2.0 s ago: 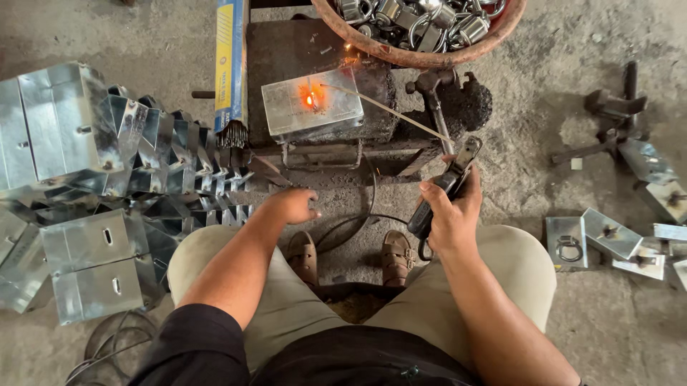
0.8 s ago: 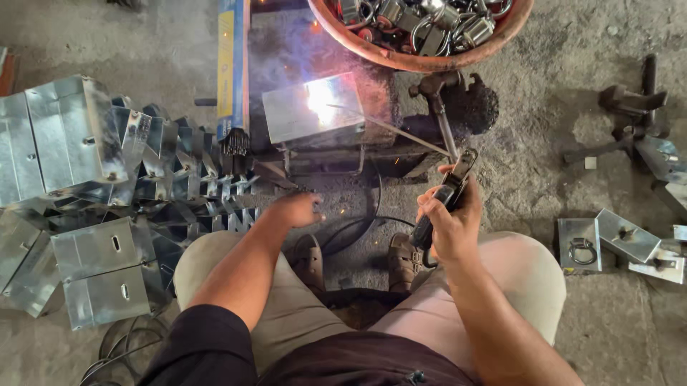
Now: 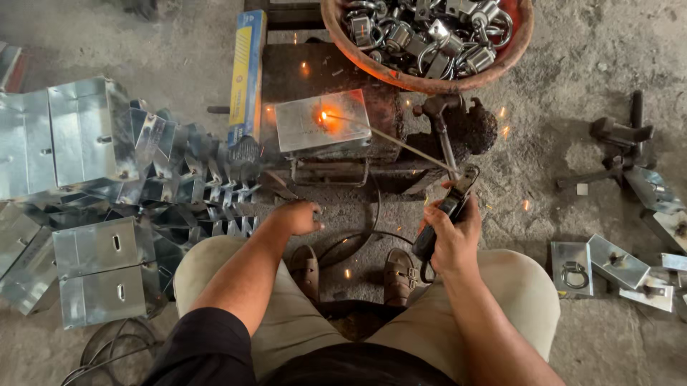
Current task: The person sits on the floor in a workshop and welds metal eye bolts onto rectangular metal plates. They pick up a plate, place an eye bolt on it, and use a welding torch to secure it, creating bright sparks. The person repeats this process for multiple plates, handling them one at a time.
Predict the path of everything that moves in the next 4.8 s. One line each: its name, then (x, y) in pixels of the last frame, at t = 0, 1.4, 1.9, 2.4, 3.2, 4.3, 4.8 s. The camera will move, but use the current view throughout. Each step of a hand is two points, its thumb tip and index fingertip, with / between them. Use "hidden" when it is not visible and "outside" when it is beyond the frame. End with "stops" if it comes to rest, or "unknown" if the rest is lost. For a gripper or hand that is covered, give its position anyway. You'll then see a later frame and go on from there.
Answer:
welding electrode holder with rod: (445, 214) (552, 326) (558, 299) stops
rectangular metal plate with welded eye bolt: (323, 121) (323, 121) (583, 180) (651, 207) stops
rectangular slotted metal plate: (97, 247) hidden hidden hidden (109, 241) (147, 219) (335, 140)
right hand: (430, 210)/(445, 185) (563, 317)/(540, 327) (556, 324)/(546, 340) (647, 329)/(628, 338) (420, 127)/(423, 137) (405, 130)/(408, 140) (419, 142)/(420, 155)

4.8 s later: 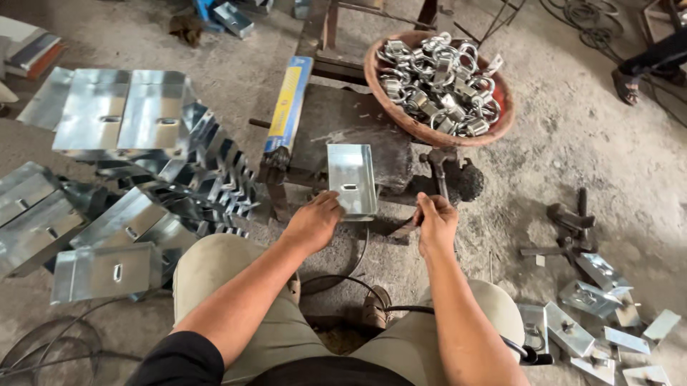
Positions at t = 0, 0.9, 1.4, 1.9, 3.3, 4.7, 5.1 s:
rectangular slotted metal plate: (351, 181) (353, 174) (354, 170) (354, 170) (354, 170) (369, 179) (368, 176)
shiny metal eye bolt: hidden hidden (439, 115) (446, 131) (388, 178) (370, 152) (369, 148)
metal-handled hammer: (441, 180) (441, 180) (441, 180) (441, 180) (441, 180) (448, 193) (514, 186)
left hand: (334, 218)/(341, 214) (454, 95)/(441, 91) (449, 100)/(430, 99) (440, 136)/(426, 157) (379, 162)/(382, 167) (377, 136)/(371, 134) (371, 131)/(369, 128)
right hand: (422, 197)/(421, 208) (395, 203)/(394, 207) (402, 205)/(398, 208) (465, 180)/(438, 175) (413, 193)/(442, 171) (424, 230)/(430, 226) (489, 212)/(483, 204)

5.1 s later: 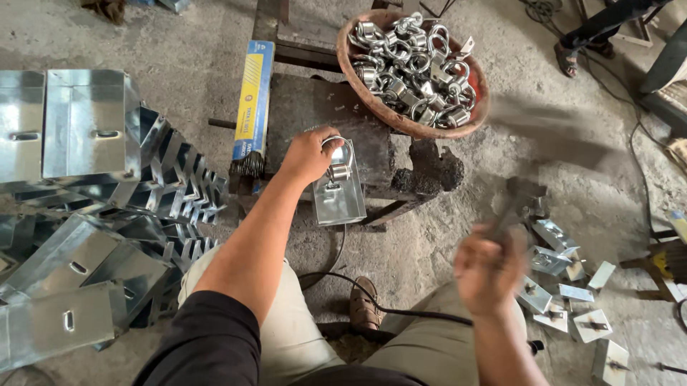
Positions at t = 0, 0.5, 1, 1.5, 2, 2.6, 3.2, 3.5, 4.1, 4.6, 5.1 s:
welding electrode holder with rod: (535, 346) (535, 346) (535, 346) (535, 346) (535, 346) (535, 346) (535, 346) (535, 346) (535, 346) (535, 346) (519, 338)
rectangular slotted metal plate: (338, 188) (335, 188) (315, 192) (313, 202) (319, 145) (314, 138) (314, 146) (305, 148) (306, 145) (300, 150) (308, 153)
shiny metal eye bolt: (339, 160) (334, 169) (316, 176) (323, 185) (309, 143) (335, 137) (336, 145) (325, 153) (325, 150) (298, 144) (301, 142)
metal-handled hammer: (510, 214) (380, 218) (391, 233) (411, 232) (405, 243) (391, 230) (396, 227) (414, 196) (389, 184) (416, 191) (411, 194)
left hand: (342, 140)/(338, 136) (341, 158)/(339, 148) (317, 158)/(311, 143) (322, 165)/(327, 148) (304, 127)/(306, 124) (297, 110)/(296, 119) (290, 121)/(298, 118) (286, 126)/(294, 121) (290, 120)/(289, 122) (307, 197)/(300, 180) (303, 139)/(303, 132)
right hand: (487, 244)/(474, 231) (385, 255)/(389, 267) (398, 263)/(384, 275) (408, 259)/(396, 268) (406, 271)/(386, 282) (393, 265)/(386, 276) (394, 263)/(395, 270) (412, 243)/(410, 241) (395, 220)/(396, 221) (417, 223)/(422, 210) (434, 231)/(445, 215)

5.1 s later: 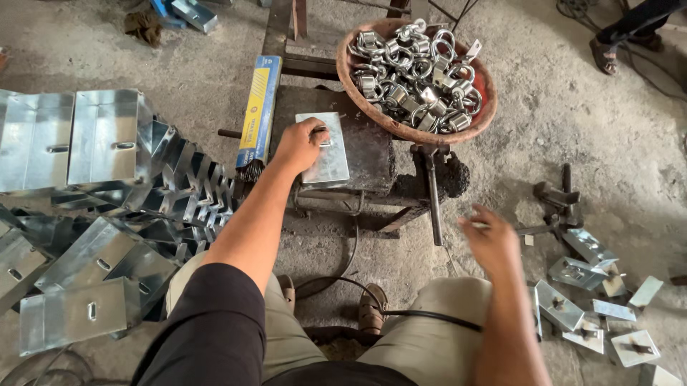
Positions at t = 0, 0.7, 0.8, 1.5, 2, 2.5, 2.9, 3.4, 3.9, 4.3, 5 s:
welding electrode holder with rod: (546, 347) (541, 331) (568, 317) (440, 226) (430, 227) (422, 233) (419, 234) (419, 231) (417, 231) (422, 230) (417, 233)
left hand: (324, 135)/(324, 128) (326, 132)/(322, 128) (323, 132)/(323, 125) (315, 131)/(316, 129) (318, 131)/(316, 131) (317, 133)/(316, 130) (318, 132)/(317, 131) (311, 141)/(312, 132) (317, 133)/(317, 132) stops
right hand: (460, 223)/(473, 208) (547, 328)/(539, 328) (578, 319)/(577, 312) (411, 237)/(437, 222) (396, 242)/(423, 223) (387, 249)/(416, 230) (387, 251)/(414, 233) (386, 252)/(411, 234) (385, 251)/(410, 237) (388, 250)/(418, 229) (386, 252)/(414, 232)

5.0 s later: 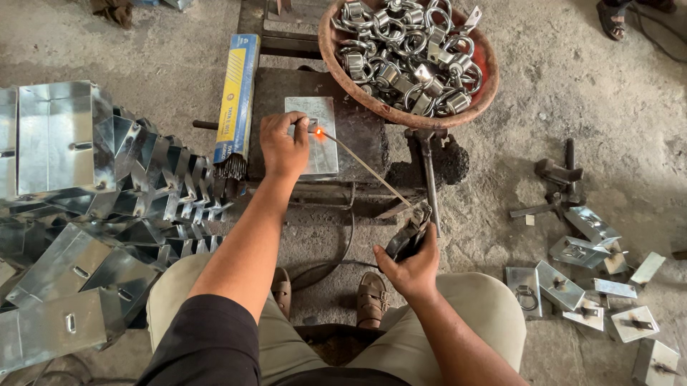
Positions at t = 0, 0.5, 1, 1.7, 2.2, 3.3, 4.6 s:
welding electrode holder with rod: (408, 236) (407, 234) (414, 232) (406, 232) (418, 229) (433, 224) (432, 230)
rectangular slotted metal plate: (311, 135) (311, 135) (311, 135) (311, 135) (311, 135) (303, 134) (319, 158)
shiny metal eye bolt: (311, 127) (313, 126) (314, 125) (313, 126) (312, 126) (301, 118) (318, 152)
left hand: (307, 119)/(304, 120) (306, 121)/(302, 119) (306, 119)/(302, 117) (305, 121)/(301, 117) (304, 121)/(300, 119) (329, 163)/(274, 134) (281, 185)/(282, 125)
right hand: (378, 248)/(408, 227) (377, 248)/(404, 226) (381, 244)/(411, 222) (376, 246)/(403, 225) (386, 241)/(417, 222) (409, 224)/(436, 211) (421, 225)/(444, 207)

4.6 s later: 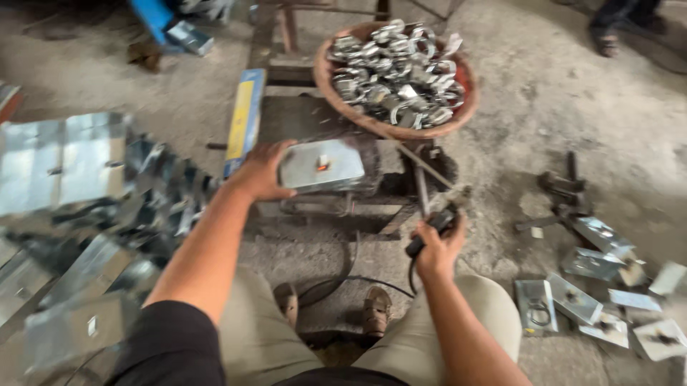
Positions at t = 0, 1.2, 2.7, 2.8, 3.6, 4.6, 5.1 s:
welding electrode holder with rod: (434, 228) (422, 231) (418, 220) stops
rectangular slotted metal plate: (321, 164) (312, 164) (320, 150) (319, 151) (318, 157) (319, 159) (314, 156)
left hand: (290, 194)/(290, 141) (274, 193)/(269, 141) (282, 191)/(276, 142) (281, 191)/(275, 141) (282, 190)/(274, 147) (283, 192)/(277, 135) (289, 191)/(276, 133)
right hand: (422, 224)/(444, 207) (405, 226)/(422, 210) (399, 224)/(416, 209) (400, 225)/(417, 210) (400, 223)/(416, 207) (407, 221)/(428, 198) (415, 222)/(429, 196)

